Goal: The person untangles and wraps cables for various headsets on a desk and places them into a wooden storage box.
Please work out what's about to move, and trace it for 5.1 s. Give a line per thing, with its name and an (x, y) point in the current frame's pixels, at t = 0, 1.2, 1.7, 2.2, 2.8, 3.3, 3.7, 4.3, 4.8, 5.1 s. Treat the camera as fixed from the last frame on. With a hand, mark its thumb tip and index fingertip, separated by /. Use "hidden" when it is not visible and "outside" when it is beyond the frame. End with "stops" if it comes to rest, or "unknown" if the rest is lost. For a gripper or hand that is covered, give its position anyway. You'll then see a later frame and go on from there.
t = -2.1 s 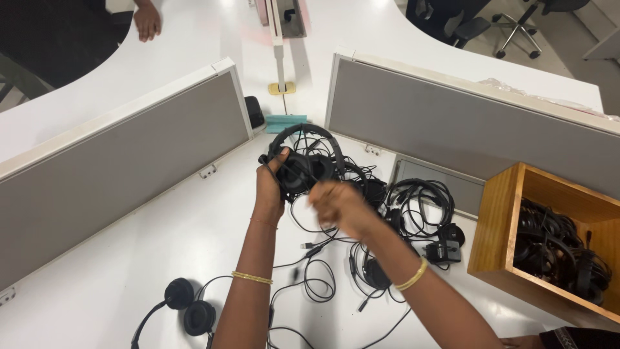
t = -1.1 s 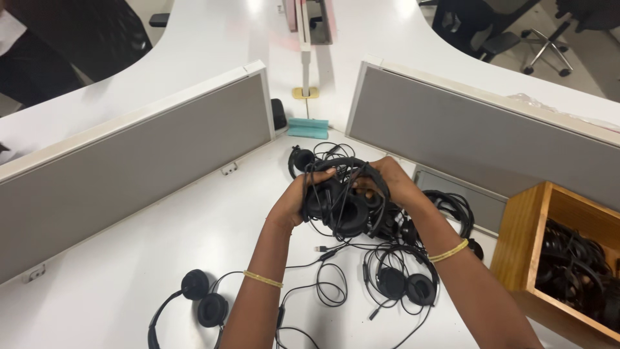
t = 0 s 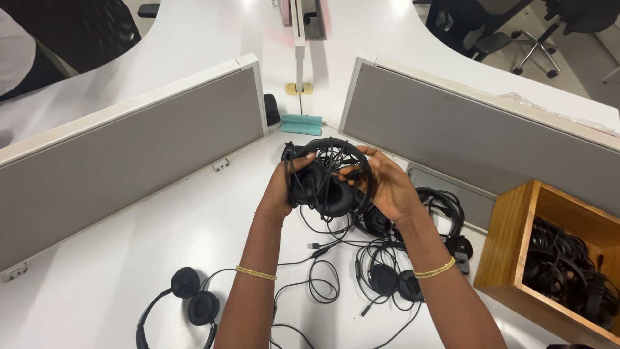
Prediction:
black headset with wrapped cable: (327, 180) (327, 169) (332, 165) (339, 172) (370, 184) (446, 212) (556, 232) (606, 232) outside outside
left hand: (310, 154)/(315, 162) (303, 150)/(313, 157) (304, 150)/(322, 146) (323, 162)/(325, 160) (330, 167)/(327, 166) (376, 183)/(383, 187) (476, 196)/(479, 201) (537, 219)/(531, 202) (537, 218)/(538, 211) (535, 212)/(539, 204)
right hand: (372, 160)/(358, 150) (360, 177)/(361, 140) (360, 166)/(349, 144) (348, 173)/(341, 165) (398, 179)/(398, 176) (431, 203)/(414, 196) (522, 228)/(506, 218) (566, 253)/(580, 243) (591, 252)/(600, 245) (589, 241)/(602, 230)

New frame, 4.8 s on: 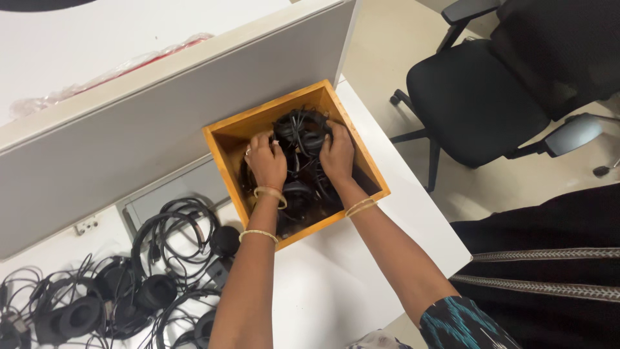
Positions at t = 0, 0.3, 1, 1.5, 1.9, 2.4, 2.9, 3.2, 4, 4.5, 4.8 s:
black headset with wrapped cable: (300, 136) (288, 150) (174, 264) stops
black headset with boom microphone: (12, 332) (12, 332) (12, 332) (12, 332) outside outside outside (27, 340) outside outside outside
left hand: (276, 144)/(273, 134) (256, 156)/(255, 144) (76, 310)/(66, 301) (60, 344)/(35, 334) outside/(83, 337) outside outside outside outside outside outside
right hand: (328, 136)/(329, 123) (307, 144)/(306, 128) (92, 301)/(80, 296) (75, 329)/(46, 327) (108, 334)/(73, 333) outside/(64, 340) (23, 314)/(15, 335) (41, 296)/outside outside outside outside

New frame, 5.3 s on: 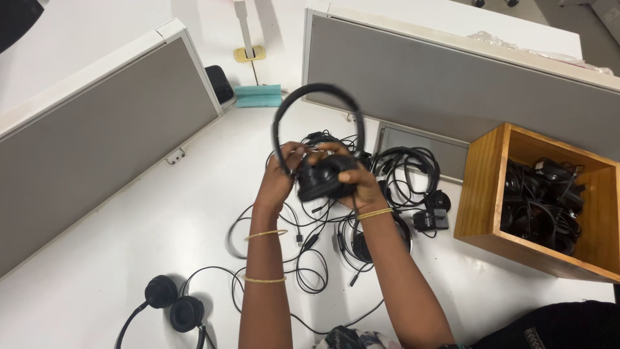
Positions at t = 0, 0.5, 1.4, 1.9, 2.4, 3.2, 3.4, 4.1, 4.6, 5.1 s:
black headset with boom microphone: (320, 150) (340, 128) (384, 122) (320, 153) (305, 157) (288, 156) (299, 148) (310, 140) (307, 140) (315, 143)
left hand: (301, 152)/(308, 155) (302, 177)/(297, 170) (194, 146)/(207, 136) (300, 162)/(301, 150) (307, 173)/(251, 143) (260, 147)/(249, 156) (266, 149)/(274, 160) (305, 153)/(275, 138) (321, 158)/(285, 147) (326, 176)/(292, 137)
right hand: (346, 175)/(325, 144) (364, 164)/(329, 113) (401, 152)/(375, 109) (348, 177)/(313, 148) (323, 171)/(308, 146) (305, 205)/(294, 166) (302, 180)/(303, 157) (341, 151)/(324, 132) (345, 144)/(314, 147) (353, 149)/(332, 140)

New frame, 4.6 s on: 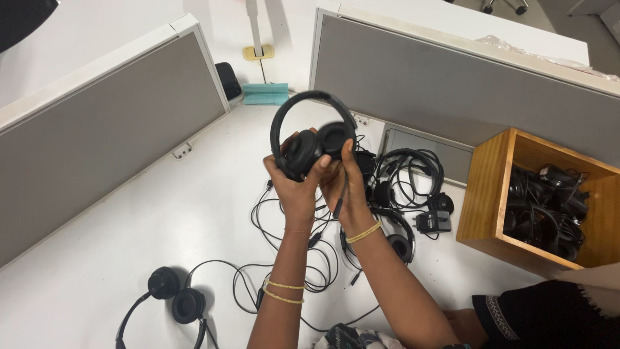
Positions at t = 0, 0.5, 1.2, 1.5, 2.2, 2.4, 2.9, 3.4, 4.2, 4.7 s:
black headset with boom microphone: (313, 138) (321, 141) (300, 137) (312, 144) (322, 148) (317, 143) (315, 141) (312, 144) (264, 140) (274, 153)
left hand: (327, 156)/(291, 144) (331, 174)/(298, 134) (316, 163)/(292, 137) (316, 177)/(296, 138) (338, 181)/(314, 142) (331, 170)/(300, 140) (328, 162)/(304, 130) (308, 160)/(297, 130) (268, 155)/(261, 124) (280, 170)/(271, 138)
right hand: (350, 143)/(320, 145) (359, 148)/(338, 138) (324, 153)/(342, 137) (338, 153)/(359, 129) (339, 152)/(360, 131) (337, 155)/(354, 128) (333, 155)/(355, 121) (358, 147)/(350, 122) (318, 184)/(295, 199) (322, 212)/(325, 205)

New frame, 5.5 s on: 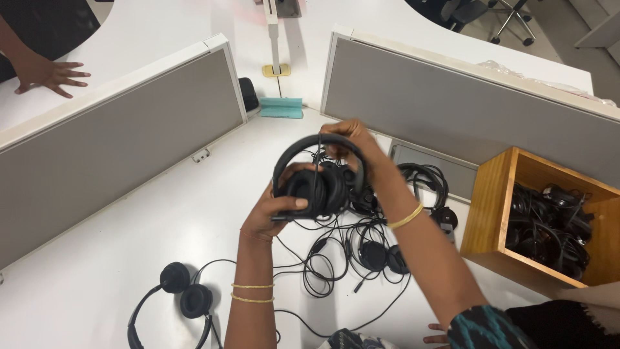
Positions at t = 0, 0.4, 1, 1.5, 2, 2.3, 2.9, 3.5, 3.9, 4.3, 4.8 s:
black headset with boom microphone: (318, 179) (287, 149) (286, 152) (306, 177) (320, 182) (323, 193) (291, 155) (316, 184) (328, 189) (312, 167) (291, 154)
left hand: (303, 206)/(315, 170) (279, 167)/(282, 139) (281, 168)/(278, 146) (302, 188)/(306, 163) (313, 197)/(315, 168) (299, 218)/(317, 188) (285, 175)/(278, 151) (298, 192)/(308, 168) (289, 205)/(314, 180) (284, 184)/(292, 158) (285, 167)/(282, 151)
right hand: (322, 135)/(321, 141) (302, 176)/(303, 184) (298, 198)/(298, 198) (317, 179)/(323, 176) (314, 151)/(307, 155) (367, 69)/(368, 73) (310, 205)/(312, 212) (335, 184)/(330, 176) (335, 148)/(334, 147) (331, 173)/(331, 170) (322, 178)/(324, 175)

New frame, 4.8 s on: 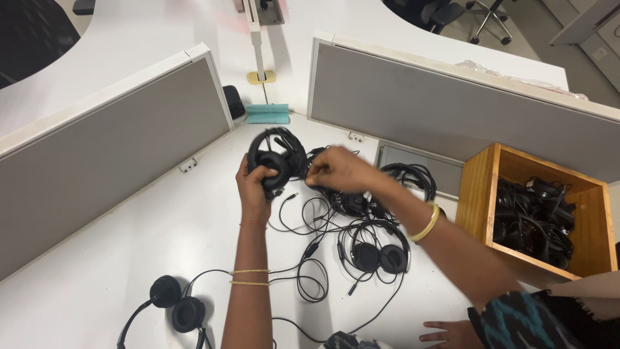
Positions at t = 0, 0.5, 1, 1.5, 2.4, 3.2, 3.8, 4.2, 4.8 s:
black headset with boom microphone: (276, 160) (303, 184) (276, 161) (262, 166) (269, 154) (274, 167) (285, 173) (271, 149) (285, 157)
left hand: (272, 173)/(268, 157) (265, 192)/(288, 170) (255, 173)/(258, 159) (252, 179)/(251, 157) (246, 174)/(247, 151) (251, 179)/(254, 157) (250, 182)/(261, 160) (247, 166)/(246, 145) (258, 166)/(258, 140)
right hand: (308, 183)/(311, 179) (299, 138)/(297, 138) (295, 174)/(293, 175) (289, 173)/(291, 171) (290, 168)/(285, 172) (301, 115)/(295, 119) (321, 121)/(312, 129) (295, 180)/(295, 179) (293, 193)/(295, 133)

